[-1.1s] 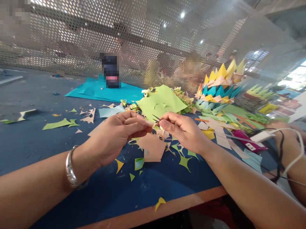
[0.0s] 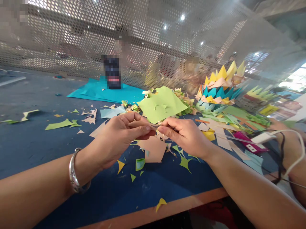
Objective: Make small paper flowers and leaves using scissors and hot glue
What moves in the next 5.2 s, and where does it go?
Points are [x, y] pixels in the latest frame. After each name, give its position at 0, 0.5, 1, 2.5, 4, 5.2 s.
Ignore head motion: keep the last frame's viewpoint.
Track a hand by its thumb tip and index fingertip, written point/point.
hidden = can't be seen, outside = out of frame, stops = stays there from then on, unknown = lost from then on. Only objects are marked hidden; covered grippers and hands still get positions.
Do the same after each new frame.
peach paper piece: [152, 127] [153, 126] [153, 127] [155, 131] [158, 136] [159, 135]
left hand: [155, 127]/[149, 128] [155, 123]/[150, 127] [154, 124]/[146, 128] [157, 131]/[153, 134] [158, 134]/[151, 137] [156, 132]/[149, 134]

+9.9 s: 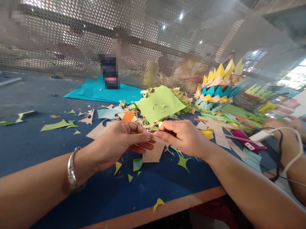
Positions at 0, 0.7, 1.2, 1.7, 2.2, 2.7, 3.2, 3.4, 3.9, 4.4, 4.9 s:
small dark red scissors: hidden hidden hidden [169, 126] [166, 128] [160, 141] hidden hidden hidden hidden hidden
peach paper piece: [158, 139] [159, 141] [160, 145] [154, 149] stops
thin peach paper strip: hidden hidden hidden hidden hidden [143, 116] [150, 129] [151, 132] [150, 132] [149, 133] [150, 135]
left hand: [157, 136]/[148, 140] [156, 138]/[146, 142] [156, 140]/[147, 142] [134, 129]/[131, 126] [142, 137]/[139, 140] [147, 123]/[141, 123] [156, 133]/[153, 129] [157, 137]/[157, 133] [152, 127]/[149, 124] [153, 136]/[148, 122] [153, 140]/[150, 121]
right hand: [154, 133]/[166, 140] [153, 136]/[166, 142] [153, 135]/[164, 142] [156, 128]/[164, 134] [154, 132]/[165, 137] [156, 142]/[163, 140] [156, 133]/[150, 131] [158, 132]/[152, 136] [153, 140]/[149, 140] [151, 136]/[151, 140] [150, 137]/[153, 137]

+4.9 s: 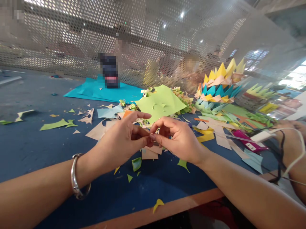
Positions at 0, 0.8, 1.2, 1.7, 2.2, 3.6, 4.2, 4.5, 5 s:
thin peach paper strip: [150, 135] [150, 134] [150, 133] [151, 131] [152, 130] [141, 123] [142, 124] [166, 160] hidden
left hand: [153, 140]/[150, 120] [155, 141]/[152, 123] [157, 138]/[152, 122] [157, 141]/[153, 127] [152, 139]/[151, 127] [144, 125]/[140, 121] [145, 126]/[142, 122] [161, 163]/[166, 163] [152, 164]/[158, 170]
right hand: [150, 136]/[153, 137] [149, 136]/[153, 131] [150, 136]/[154, 132] [150, 135]/[154, 132] [152, 131]/[155, 130] [152, 132]/[155, 134] [178, 156]/[179, 161] stops

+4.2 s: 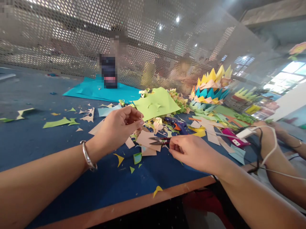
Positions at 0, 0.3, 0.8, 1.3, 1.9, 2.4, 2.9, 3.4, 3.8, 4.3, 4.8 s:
thin peach paper strip: [143, 122] [164, 152] hidden hidden hidden [152, 132] hidden hidden hidden hidden [155, 132]
thin blue stick: hidden hidden hidden [175, 139] [171, 131] [173, 124] [163, 121] [163, 122] [164, 122] [163, 123] [166, 125]
left hand: [146, 123]/[142, 120] [160, 154]/[164, 154] [152, 156]/[157, 162] [148, 151]/[153, 156] [150, 151]/[153, 149] [154, 136]/[151, 135] [151, 129]/[146, 128] [153, 132]/[149, 128] [151, 125]/[151, 127] [149, 125]/[153, 130] [156, 132]/[157, 138]
right hand: [174, 151]/[175, 154] [173, 151]/[174, 154] [173, 151]/[175, 154] [193, 147]/[194, 150] [183, 128]/[184, 130] [179, 112]/[180, 112] [178, 115]/[180, 114] [178, 113]/[180, 113] stops

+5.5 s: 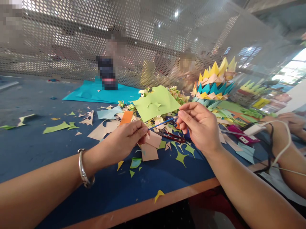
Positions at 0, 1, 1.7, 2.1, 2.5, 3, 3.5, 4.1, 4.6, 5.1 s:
thin peach paper strip: [149, 132] [149, 134] [151, 136] [152, 139] [151, 139] [151, 138] [150, 138] [150, 132] [146, 124] [146, 123]
thin blue stick: [163, 123] [164, 120] [164, 125] [164, 129] [163, 129] [163, 129] [163, 129] [163, 128] [163, 121] [163, 121]
left hand: [150, 128]/[146, 141] [149, 126]/[149, 138] [151, 128]/[151, 139] [155, 135]/[153, 139] [155, 136]/[152, 134] [157, 139]/[149, 128] [154, 133]/[147, 127] [153, 130]/[150, 131] [148, 123]/[142, 123] [147, 121]/[143, 122]
right hand: [178, 112]/[180, 111] [169, 120]/[172, 124] [169, 120]/[171, 130] [167, 123]/[170, 130] [167, 123]/[170, 130] [169, 124]/[171, 131] [168, 125]/[170, 131] [168, 125]/[169, 130] [180, 114]/[182, 122] [180, 115]/[182, 123]

